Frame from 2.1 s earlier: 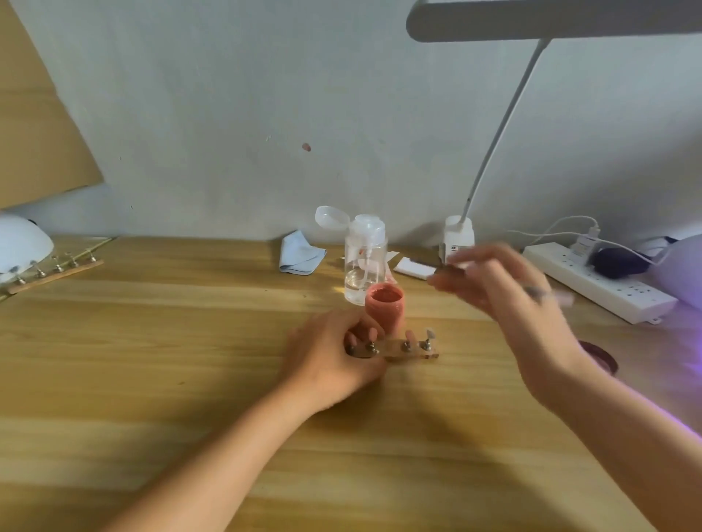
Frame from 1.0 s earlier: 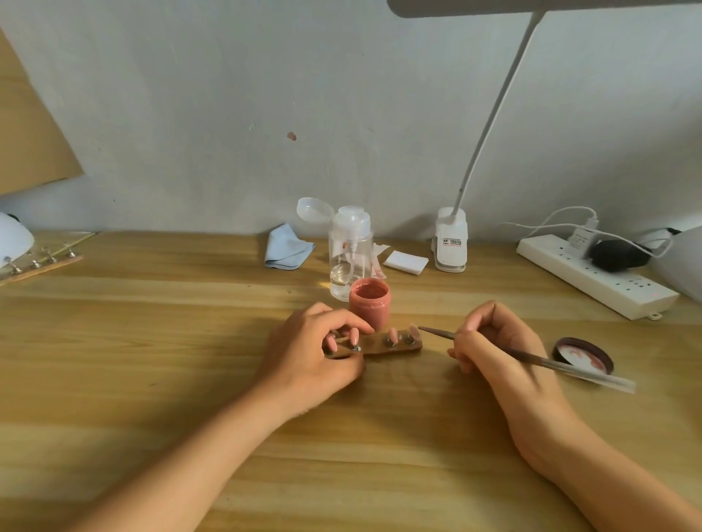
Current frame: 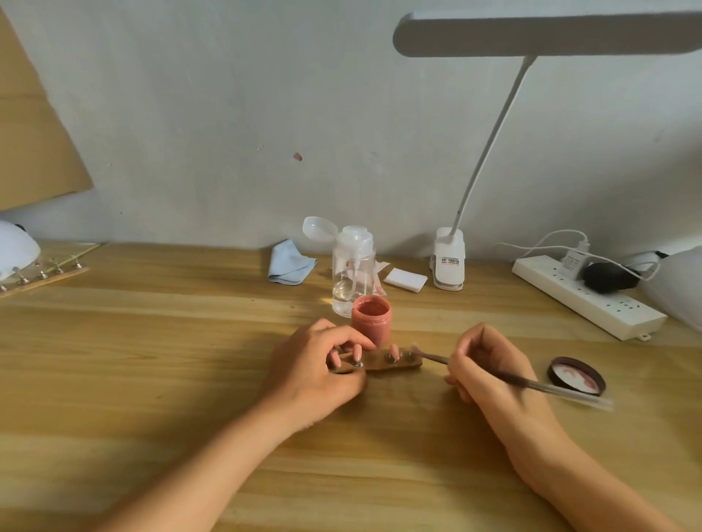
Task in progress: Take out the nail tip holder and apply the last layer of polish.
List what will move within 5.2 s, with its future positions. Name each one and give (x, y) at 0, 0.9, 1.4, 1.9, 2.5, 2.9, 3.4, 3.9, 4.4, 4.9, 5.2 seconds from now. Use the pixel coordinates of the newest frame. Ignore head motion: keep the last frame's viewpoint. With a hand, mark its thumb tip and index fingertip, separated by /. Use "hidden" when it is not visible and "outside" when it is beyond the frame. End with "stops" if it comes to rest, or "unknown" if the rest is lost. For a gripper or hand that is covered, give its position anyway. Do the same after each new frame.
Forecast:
thin nail brush with clear end: (516, 380) (414, 288) (497, 356) (441, 406) (445, 412) (443, 411) (445, 296) (428, 269) (502, 372) stops
left hand: (361, 378)/(378, 354) (361, 371)/(365, 350) (361, 367)/(363, 346) (374, 377)/(373, 330) (374, 374)/(371, 338) (374, 373)/(369, 341) (364, 372)/(362, 359) (361, 373)/(363, 358) (350, 367)/(364, 349) stops
right hand: (448, 357)/(453, 361) (380, 293)/(390, 294) (454, 339)/(448, 330) (385, 383)/(396, 381) (386, 387)/(397, 387) (388, 386)/(396, 380) (425, 301)/(421, 301) (407, 273)/(409, 275) (439, 360)/(448, 359) (437, 350)/(447, 356) (439, 356)/(447, 358)

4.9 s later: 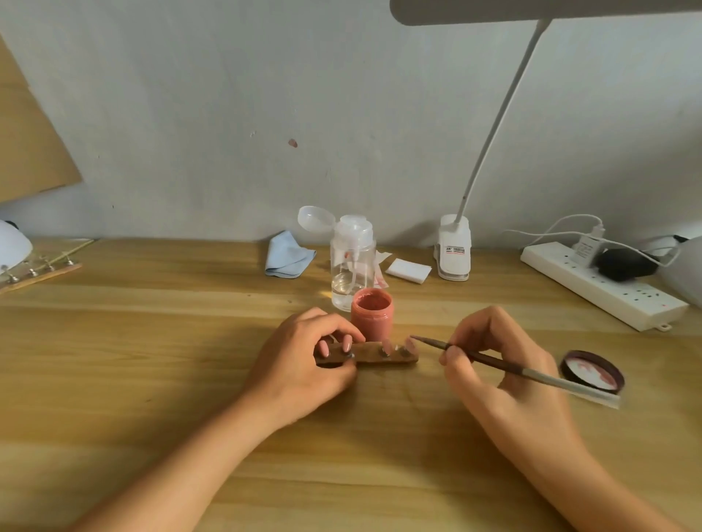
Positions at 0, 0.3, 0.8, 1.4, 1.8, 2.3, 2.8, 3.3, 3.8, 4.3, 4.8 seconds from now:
thin nail brush with clear end: (516, 370) (513, 373) (502, 386) (520, 391) (498, 390) (509, 357) (421, 276) (512, 358) (496, 370) (513, 370) (511, 366)
wooden holder with pink nail tips: (369, 353) (368, 353) (369, 354) (370, 354) (373, 355) (358, 352) (352, 348) stops
left hand: (348, 364)/(366, 347) (351, 364)/(367, 345) (351, 364)/(367, 347) (352, 360)/(368, 346) (354, 357)/(368, 350) (348, 364)/(354, 347) (338, 357)/(340, 339) (337, 358)/(349, 340) stops
right hand: (442, 347)/(453, 354) (444, 354)/(453, 355) (434, 373)/(442, 371) (448, 361)/(453, 360) (427, 371)/(442, 375) (459, 334)/(447, 317) (392, 288)/(396, 287) (453, 345)/(449, 347) (432, 357)/(435, 355) (445, 355)/(451, 361) (447, 351)/(450, 360)

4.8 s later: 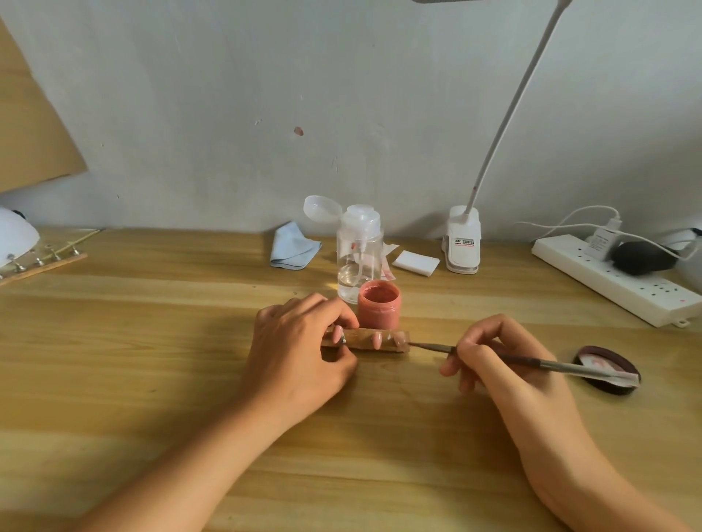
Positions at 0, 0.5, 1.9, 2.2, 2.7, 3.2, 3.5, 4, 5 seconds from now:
thin nail brush with clear end: (524, 362) (500, 403) (505, 398) (519, 361) (424, 264) (509, 316) (488, 364) (491, 386) (501, 401)
right hand: (457, 345)/(460, 355) (431, 378)/(440, 371) (437, 367)/(447, 360) (467, 340)/(451, 318) (397, 274)/(399, 283) (466, 306)/(481, 314) (440, 346)/(445, 335) (433, 363)/(445, 357) (442, 374)/(449, 361)

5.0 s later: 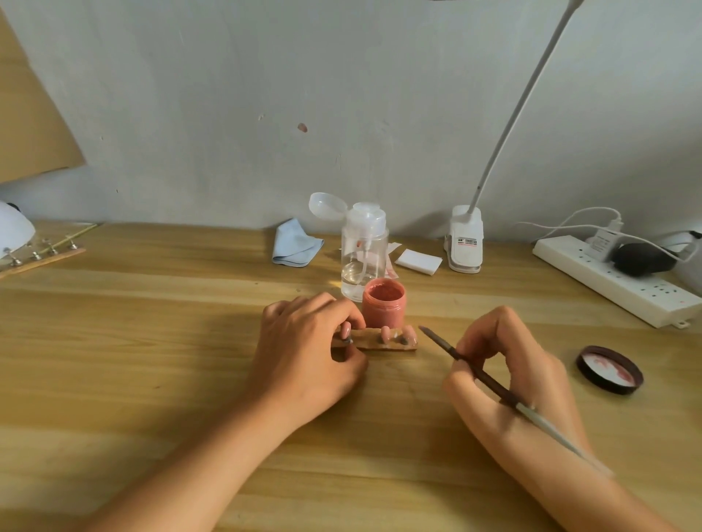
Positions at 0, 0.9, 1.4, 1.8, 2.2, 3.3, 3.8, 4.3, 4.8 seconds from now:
thin nail brush with clear end: (511, 399) (477, 414) (488, 411) (496, 406) (522, 398) (458, 261) (523, 373) (525, 376) (510, 376)
right hand: (451, 372)/(458, 359) (434, 377)/(443, 366) (438, 382)/(451, 375) (440, 380)/(451, 373) (459, 375)/(466, 370) (428, 264)/(433, 267) (458, 350)/(460, 346) (454, 356)/(462, 357) (445, 352)/(452, 352)

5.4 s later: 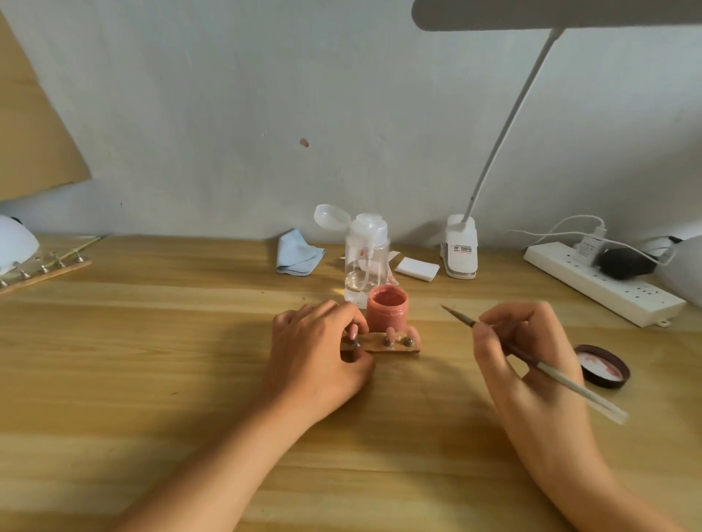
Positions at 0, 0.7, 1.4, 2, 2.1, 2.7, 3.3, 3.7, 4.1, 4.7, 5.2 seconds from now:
thin nail brush with clear end: (531, 361) (429, 273) (502, 369) (499, 374) (501, 373) (507, 373) (510, 380) (500, 384) (495, 393) stops
right hand: (473, 333)/(478, 329) (407, 274)/(411, 283) (450, 343)/(453, 348) (442, 348)/(451, 349) (445, 344)/(454, 349) (455, 347)/(459, 349) (452, 350)/(460, 356) (448, 363)/(454, 358) (443, 368)/(452, 361) (446, 368)/(457, 364) (446, 364)/(459, 365)

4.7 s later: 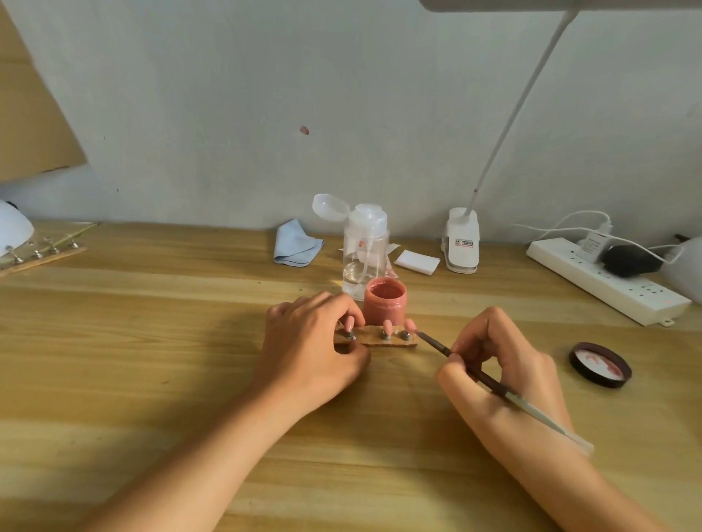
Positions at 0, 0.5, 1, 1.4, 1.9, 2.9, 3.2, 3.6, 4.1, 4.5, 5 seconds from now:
thin nail brush with clear end: (502, 390) (498, 388) (507, 382) (511, 380) (513, 378) (474, 394) (471, 393) (472, 395) (475, 388) (479, 384) (497, 386)
right hand: (444, 363)/(454, 359) (444, 360)/(457, 361) (451, 359)/(461, 358) (453, 356)/(464, 357) (453, 352)/(466, 353) (428, 368)/(440, 356) (429, 371)/(440, 357) (430, 371)/(440, 358) (431, 363)/(444, 355) (432, 353)/(447, 355) (443, 355)/(458, 349)

